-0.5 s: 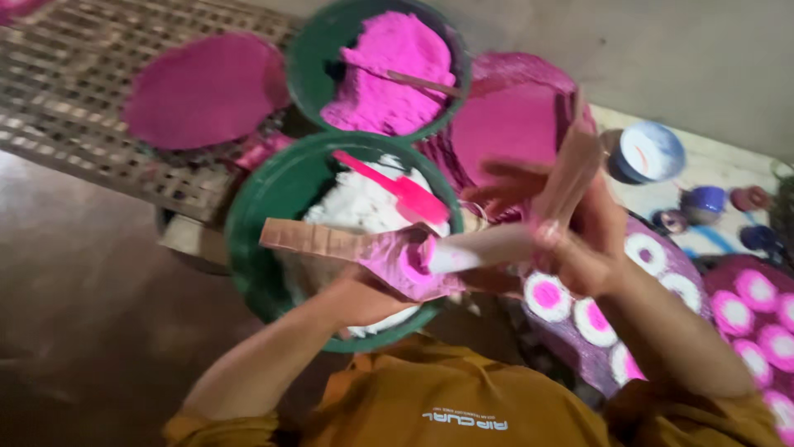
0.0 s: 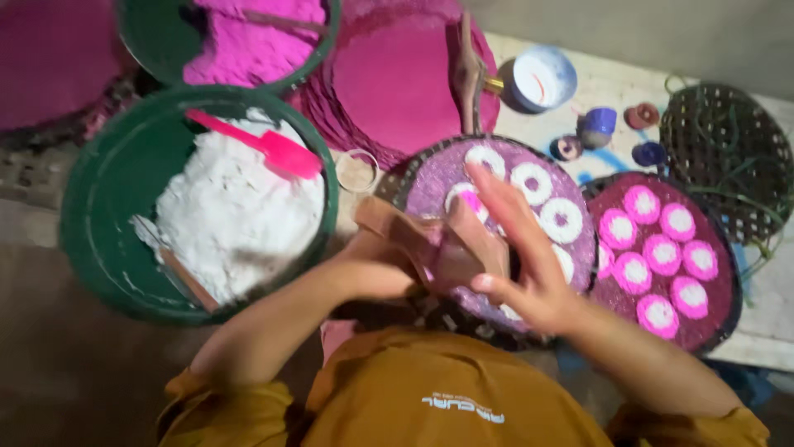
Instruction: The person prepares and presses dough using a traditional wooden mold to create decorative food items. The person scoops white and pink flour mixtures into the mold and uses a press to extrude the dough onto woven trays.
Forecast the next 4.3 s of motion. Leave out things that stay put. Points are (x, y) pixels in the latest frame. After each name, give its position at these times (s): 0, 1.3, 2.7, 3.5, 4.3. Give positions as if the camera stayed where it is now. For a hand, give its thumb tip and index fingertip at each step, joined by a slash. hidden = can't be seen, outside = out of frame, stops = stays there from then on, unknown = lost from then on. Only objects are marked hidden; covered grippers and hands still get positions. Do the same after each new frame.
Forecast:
wooden dough press: (444, 251) (522, 239) (544, 247) (586, 219) (608, 181)
left hand: (446, 273)/(448, 244) (432, 139)/(501, 123) (449, 179)/(479, 178) (500, 150)/(523, 150) (541, 102)/(559, 108)
right hand: (482, 289)/(472, 210) (597, 266)/(532, 283) (616, 264)/(593, 291) (655, 237)/(618, 259) (661, 202)/(645, 234)

